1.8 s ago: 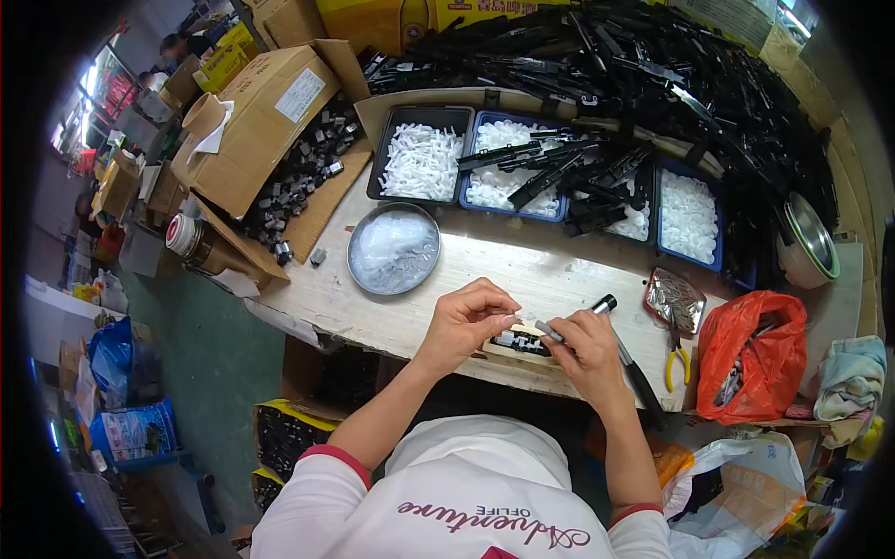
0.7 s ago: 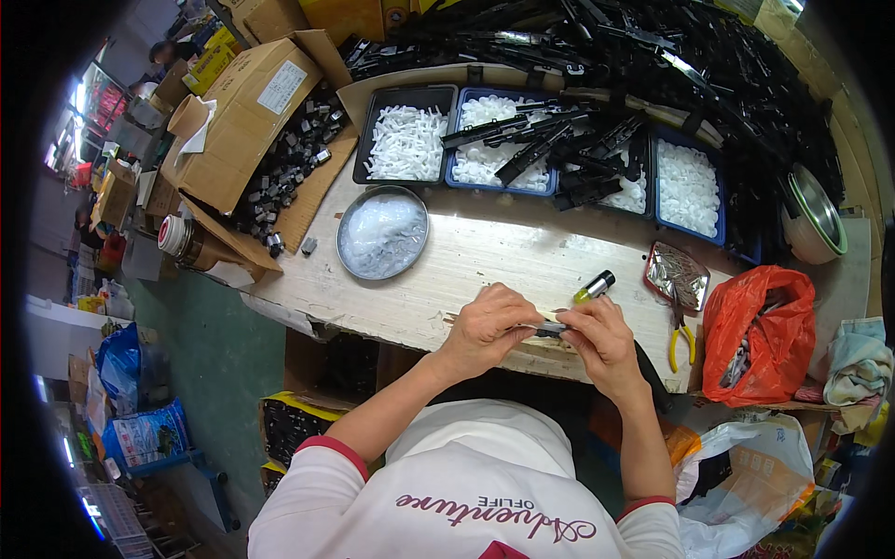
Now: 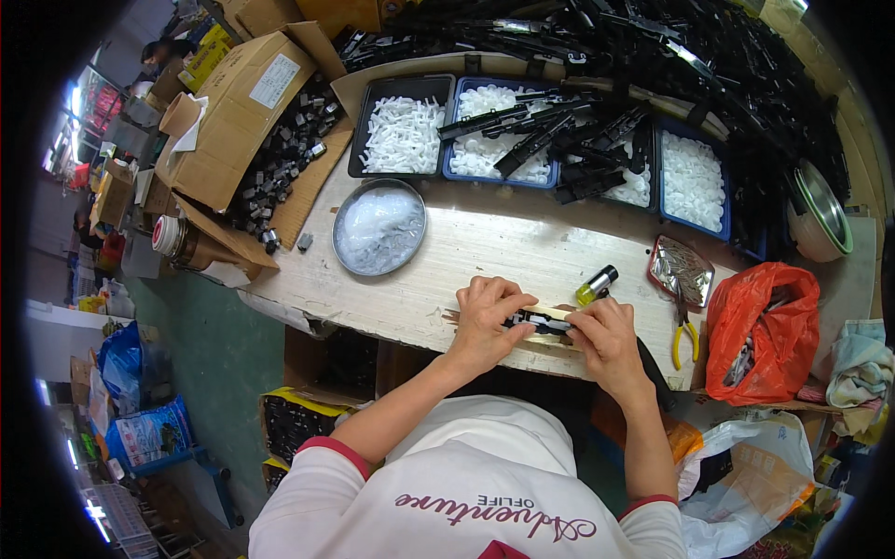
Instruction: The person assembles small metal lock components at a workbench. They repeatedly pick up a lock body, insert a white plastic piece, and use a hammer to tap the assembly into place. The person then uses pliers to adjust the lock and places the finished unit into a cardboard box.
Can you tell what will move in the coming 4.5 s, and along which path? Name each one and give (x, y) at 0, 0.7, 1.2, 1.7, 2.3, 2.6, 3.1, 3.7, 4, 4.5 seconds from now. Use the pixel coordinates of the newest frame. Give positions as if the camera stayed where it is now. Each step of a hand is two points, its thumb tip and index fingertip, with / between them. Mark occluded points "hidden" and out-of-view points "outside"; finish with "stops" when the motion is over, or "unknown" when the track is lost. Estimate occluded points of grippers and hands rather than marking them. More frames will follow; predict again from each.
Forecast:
small hammer with yellow tip: (606, 296) (606, 296) (606, 296) (606, 296) (606, 296) (606, 296) (606, 296) (606, 296) (606, 296) (626, 327)
black lock body: (540, 323) (543, 323) (547, 325) (540, 326) (542, 326) (545, 326) (522, 323) (520, 322) (529, 325) (540, 329)
black lock cover: hidden hidden hidden hidden (667, 170) (682, 176) (522, 318) (519, 318) (530, 320) (541, 323)
left hand: (529, 332)/(533, 305) (526, 332)/(531, 327) (523, 338)/(532, 331) (522, 340)/(532, 332) (522, 337)/(531, 330) (526, 336)/(531, 323) (494, 336)/(492, 295) (496, 331)/(496, 304) (499, 331)/(507, 304) (493, 332)/(530, 322)
right hand: (573, 334)/(572, 319) (580, 346)/(567, 333) (619, 227)/(615, 218) (641, 154)/(655, 138) (675, 179)/(681, 171) (681, 192)/(682, 190) (532, 335)/(537, 307) (526, 333)/(529, 308) (565, 324)/(577, 297) (617, 328)/(623, 309)

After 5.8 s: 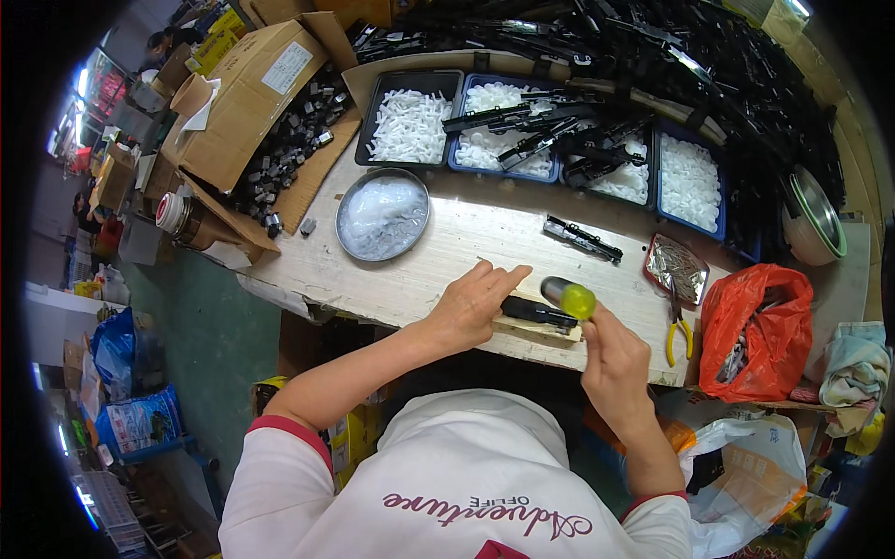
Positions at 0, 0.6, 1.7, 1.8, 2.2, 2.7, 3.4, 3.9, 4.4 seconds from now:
small hammer with yellow tip: (594, 333) (537, 300) (634, 336) stops
yellow-handled pliers: (678, 326) (678, 326) (676, 325) (670, 331) (574, 324) (543, 335) (488, 349) (681, 310) (678, 317)
cream rectangular jig: (536, 317) (513, 308) (534, 315) stops
black lock body: (534, 314) (516, 308) (507, 301) (502, 315) (485, 333) (480, 325) (429, 371) hidden hidden
black lock cover: (534, 310) (516, 304) (509, 302) (503, 315) (485, 333) (480, 325) (429, 371) hidden hidden
small gray metal block: (308, 226) (308, 226) (308, 226) (308, 226) (308, 226) (308, 226) (308, 226) (309, 225) (319, 242)
left hand: (491, 310)/(526, 268) (480, 322)/(468, 265) (514, 278)/(523, 255) (514, 283)/(523, 268) (503, 300)/(515, 290) (510, 316)/(516, 299) (444, 337)/(462, 345) (315, 235)/(305, 228) (327, 245)/(327, 240)
right hand: (574, 325)/(585, 327) (531, 296)/(542, 296) (665, 326)/(671, 315) (663, 327)/(669, 316) (564, 352)/(574, 322) (542, 350)/(554, 345) (520, 362)/(534, 353) (675, 315)/(685, 321) (577, 250)/(570, 236)

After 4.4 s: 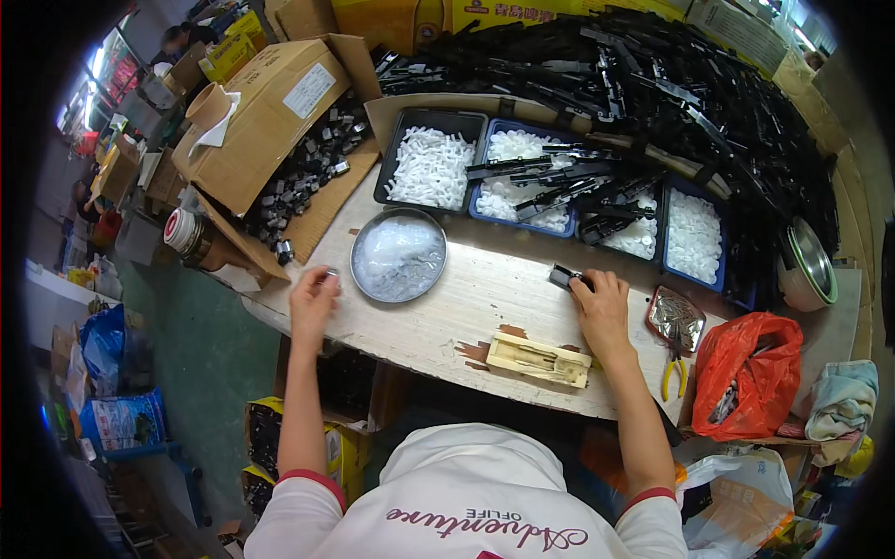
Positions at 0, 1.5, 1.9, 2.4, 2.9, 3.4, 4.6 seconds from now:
black lock body: (580, 284) (542, 360) (552, 366) stops
small gray metal block: (330, 277) (509, 351) stops
small white plastic piece: hidden hidden hidden (502, 205) (541, 330) (551, 340) (536, 345)
tiny metal spring: hidden hidden hidden hidden hidden (557, 332) (541, 348)
left hand: (338, 280)/(337, 274) (502, 339)/(503, 331) (500, 189)/(492, 183) (497, 204)/(498, 202) (531, 322)/(537, 314) (538, 334)/(545, 327) (527, 350)/(533, 332)
right hand: (583, 298)/(576, 285) (572, 348)/(573, 338) (660, 310)/(664, 301) (665, 305)/(663, 299) (605, 331)/(606, 326) (560, 336)/(564, 331) (547, 352)/(548, 346)

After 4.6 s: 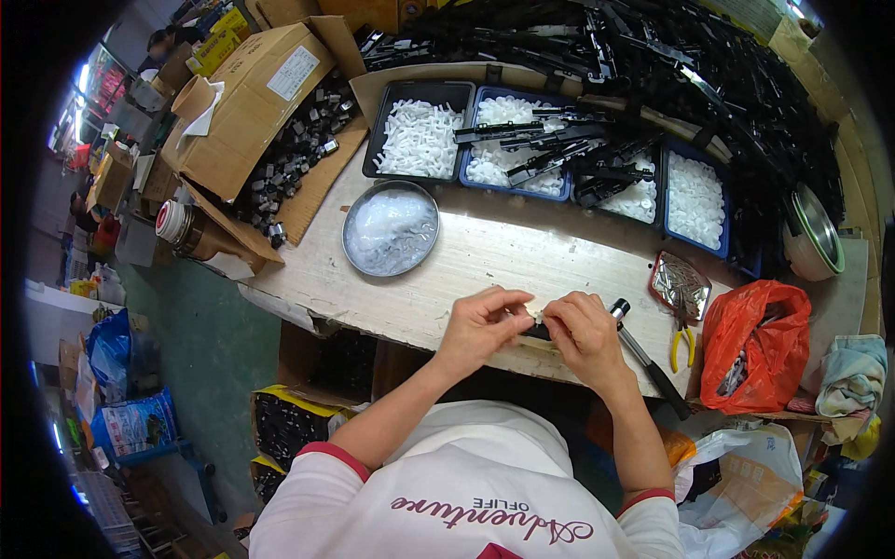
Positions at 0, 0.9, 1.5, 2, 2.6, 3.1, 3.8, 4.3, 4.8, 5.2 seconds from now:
small white plastic piece: hidden hidden hidden hidden (572, 289) (562, 310) hidden hidden hidden hidden
tiny metal spring: hidden hidden hidden hidden (595, 285) (571, 301) hidden hidden hidden hidden
left hand: (526, 320)/(533, 301) (519, 323)/(520, 311) (614, 207)/(617, 205) (612, 199)/(615, 195) (567, 290)/(574, 279) (551, 314)/(557, 306) (368, 327)/(375, 323) (446, 390)/(448, 392) (595, 218)/(596, 215) (597, 192)/(601, 190)
right hand: (548, 322)/(549, 315) (559, 316)/(558, 313) (615, 314)/(617, 308) (628, 307)/(633, 306) (600, 289)/(602, 288) (582, 280)/(583, 278) (610, 301)/(612, 299) (595, 302)/(599, 300) (607, 310)/(610, 307) (614, 300)/(616, 298)

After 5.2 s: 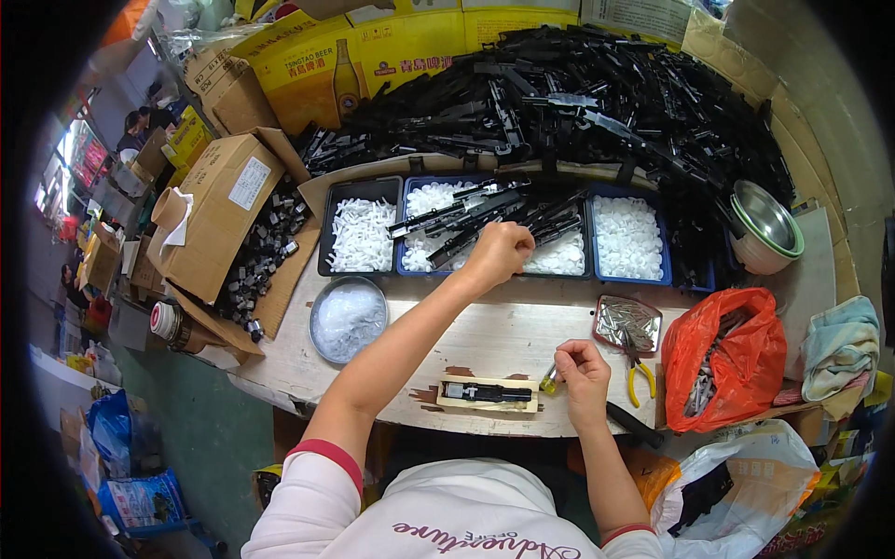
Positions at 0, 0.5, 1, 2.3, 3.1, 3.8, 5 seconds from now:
small white plastic piece: hidden (504, 364) (501, 381) (478, 380) hidden hidden hidden
tiny metal spring: hidden (522, 364) (508, 374) (486, 385) hidden hidden hidden
left hand: (526, 256)/(531, 252) (501, 364)/(505, 360) (495, 386)/(505, 374) (467, 387)/(474, 374) (484, 401)/(482, 387) (621, 268)/(617, 258) (576, 306)/(583, 298)
right hand: (555, 354)/(559, 351) (524, 351)/(527, 348) (509, 359)/(513, 354) (497, 394)/(496, 387) (515, 393)/(510, 384) (606, 328)/(607, 317) (615, 322)/(617, 314)

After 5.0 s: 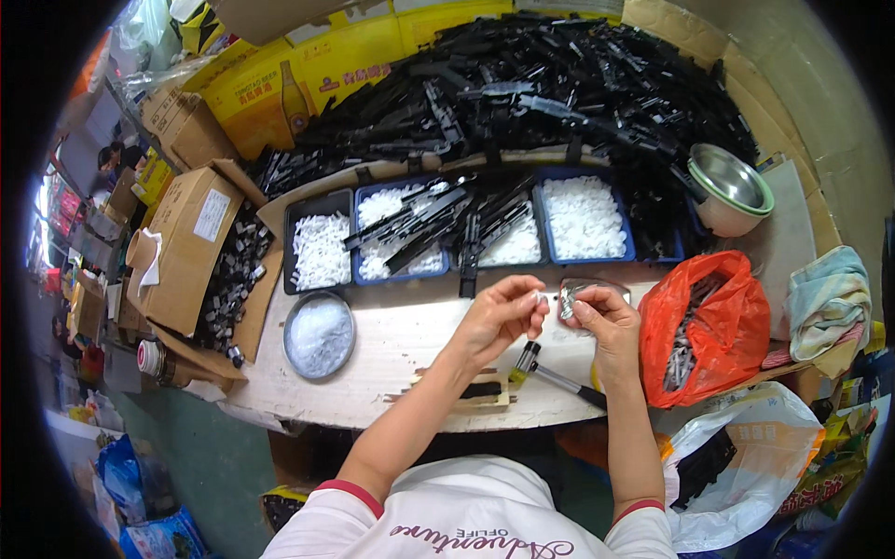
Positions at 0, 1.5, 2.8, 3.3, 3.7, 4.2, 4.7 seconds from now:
small white plastic piece: (541, 296) (484, 372) (486, 377) (477, 381) hidden hidden hidden
tiny metal spring: (571, 303) (488, 352) (482, 367) (480, 386) hidden hidden hidden
left hand: (533, 293)/(540, 284) (481, 383)/(478, 372) (474, 387)/(477, 375) (468, 387)/(471, 372) (456, 395)/(454, 389) (456, 397)/(453, 395) (462, 395)/(460, 388)
right hand: (577, 304)/(579, 296) (492, 350)/(495, 342) (485, 363)/(485, 357) (490, 389)/(487, 381) (486, 393)/(483, 387) (476, 396)/(474, 393) (552, 347)/(550, 342)

